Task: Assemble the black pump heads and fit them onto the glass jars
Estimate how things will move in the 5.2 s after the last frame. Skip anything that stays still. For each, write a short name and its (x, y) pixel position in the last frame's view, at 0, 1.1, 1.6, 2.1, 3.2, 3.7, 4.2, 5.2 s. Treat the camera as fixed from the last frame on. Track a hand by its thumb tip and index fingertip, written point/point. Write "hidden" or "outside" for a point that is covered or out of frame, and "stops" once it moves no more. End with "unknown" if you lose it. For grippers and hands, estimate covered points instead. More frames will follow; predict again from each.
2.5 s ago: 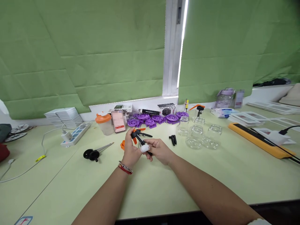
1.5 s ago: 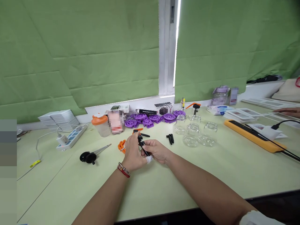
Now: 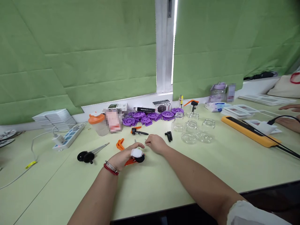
left hand: (140, 153)/(145, 148) (146, 144)/(146, 150) (146, 145)/(147, 150) (146, 143)/(148, 149) (144, 143)/(147, 150) stops
right hand: (147, 144)/(145, 146) (144, 151)/(144, 149) (144, 153)/(144, 149) stops

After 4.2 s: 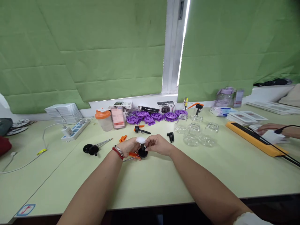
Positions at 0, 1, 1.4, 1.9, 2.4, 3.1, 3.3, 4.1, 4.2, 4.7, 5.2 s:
black pump head with orange lever: (143, 152) (143, 152) (143, 152) (143, 152) (143, 152) (139, 138) (143, 136) (146, 128) stops
black pump cap with metal tube: (94, 150) (94, 150) (94, 150) (94, 150) (94, 150) (94, 150) (94, 150) (94, 150) (92, 151) (93, 155) (104, 147)
left hand: (146, 141)/(148, 147) (146, 141)/(147, 147) (146, 140)/(151, 145) (145, 141)/(147, 146) (146, 141)/(147, 147) (147, 148)/(143, 130) (151, 151)/(145, 128) (114, 141)/(111, 135) (113, 141)/(111, 135) (111, 144)/(111, 142) (121, 138)/(127, 136)
right hand: (145, 152)/(146, 147) (146, 151)/(146, 148) (146, 151)/(145, 149) (146, 150)/(145, 148) (146, 149)/(144, 147) (146, 140)/(145, 148) (144, 144)/(144, 146) (155, 131)/(155, 132) (155, 131)/(155, 132) (152, 131)/(151, 126) (132, 140)/(131, 139)

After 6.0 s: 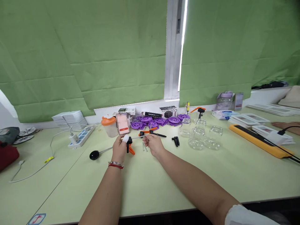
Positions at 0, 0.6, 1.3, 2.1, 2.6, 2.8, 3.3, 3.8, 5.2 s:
black pump cap with metal tube: (128, 141) (119, 143) (120, 144) (141, 144) (148, 145) (150, 146) (148, 146) (134, 141) (136, 144)
orange lever: (131, 149) (130, 147) (130, 147) (162, 135) (158, 139) (156, 142) (155, 143) (139, 136) (139, 139)
left hand: (128, 136)/(127, 137) (119, 137)/(118, 141) (120, 137)/(119, 141) (146, 142)/(144, 139) (154, 147)/(151, 142) (156, 149)/(153, 143) (146, 140)/(150, 141) (131, 137)/(133, 136) (133, 139)/(135, 139)
right hand: (146, 134)/(145, 137) (135, 153)/(135, 154) (132, 151)/(134, 152) (165, 144)/(163, 143) (164, 146)/(160, 147) (162, 147)/(158, 148) (160, 147)/(159, 149) (174, 140)/(171, 141) (150, 152)/(150, 151)

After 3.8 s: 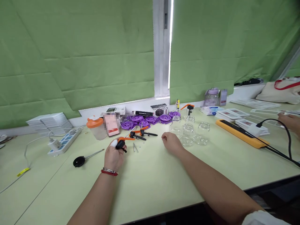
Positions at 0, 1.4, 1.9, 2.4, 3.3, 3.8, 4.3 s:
black pump cap with metal tube: (120, 145) (124, 147) (131, 148) (144, 153) (148, 156) (143, 152) (143, 160)
orange lever: (125, 139) (127, 142) (136, 143) (150, 149) (153, 152) (142, 148) hidden
thin metal rod: (136, 148) (136, 149) (146, 134) (147, 142) (147, 146) hidden hidden
left hand: (119, 140)/(122, 138) (122, 141)/(125, 141) (129, 141)/(133, 140) (143, 147)/(147, 144) (145, 149)/(151, 147) (140, 146)/(143, 144) (146, 154)/(147, 156)
right hand: (164, 139)/(162, 140) (141, 153)/(141, 152) (149, 141)/(147, 141) (148, 139)/(149, 137) (147, 141)/(146, 141) (144, 161)/(138, 150) (143, 160)/(138, 158)

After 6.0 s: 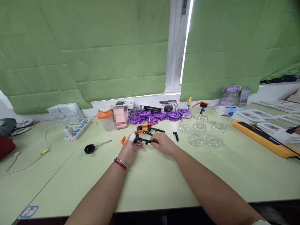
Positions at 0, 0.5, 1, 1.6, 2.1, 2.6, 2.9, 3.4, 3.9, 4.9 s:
black pump cap with metal tube: (136, 137) (137, 139) (136, 138) (136, 139) (135, 139) (136, 139) (136, 140) (135, 133) (141, 134) (145, 145)
black plastic nozzle: (149, 142) (150, 143) (149, 143) (148, 144) (148, 143) (148, 144) (148, 145) (146, 143) (146, 146) (150, 154)
left hand: (136, 133)/(139, 135) (139, 135)/(140, 137) (144, 143)/(141, 138) (146, 143)/(140, 138) (144, 143)/(139, 138) (145, 144)/(139, 139) (144, 144)/(140, 137) (142, 138)/(136, 130) (152, 153)/(140, 127) (155, 159)/(149, 132)
right hand: (152, 143)/(150, 144) (152, 146)/(145, 147) (152, 146)/(144, 147) (151, 147)/(143, 144) (152, 146)/(144, 146) (152, 147)/(144, 146) (152, 147)/(142, 144) (145, 144)/(140, 139) (144, 147)/(143, 147) (145, 147)/(146, 140)

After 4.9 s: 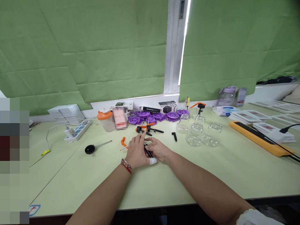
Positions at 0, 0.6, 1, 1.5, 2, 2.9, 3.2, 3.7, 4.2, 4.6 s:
black pump cap with metal tube: (144, 145) (143, 141) (140, 143) (141, 151) stops
left hand: (153, 159)/(148, 133) (152, 155)/(145, 130) (140, 146)/(142, 133) (141, 144)/(146, 141) (146, 142)/(150, 142) (146, 141)/(149, 145) stops
right hand: (144, 147)/(145, 140) (145, 141)/(145, 134) (149, 140)/(146, 139) (150, 146)/(149, 146) (147, 142)/(146, 142) (145, 147)/(145, 146) stops

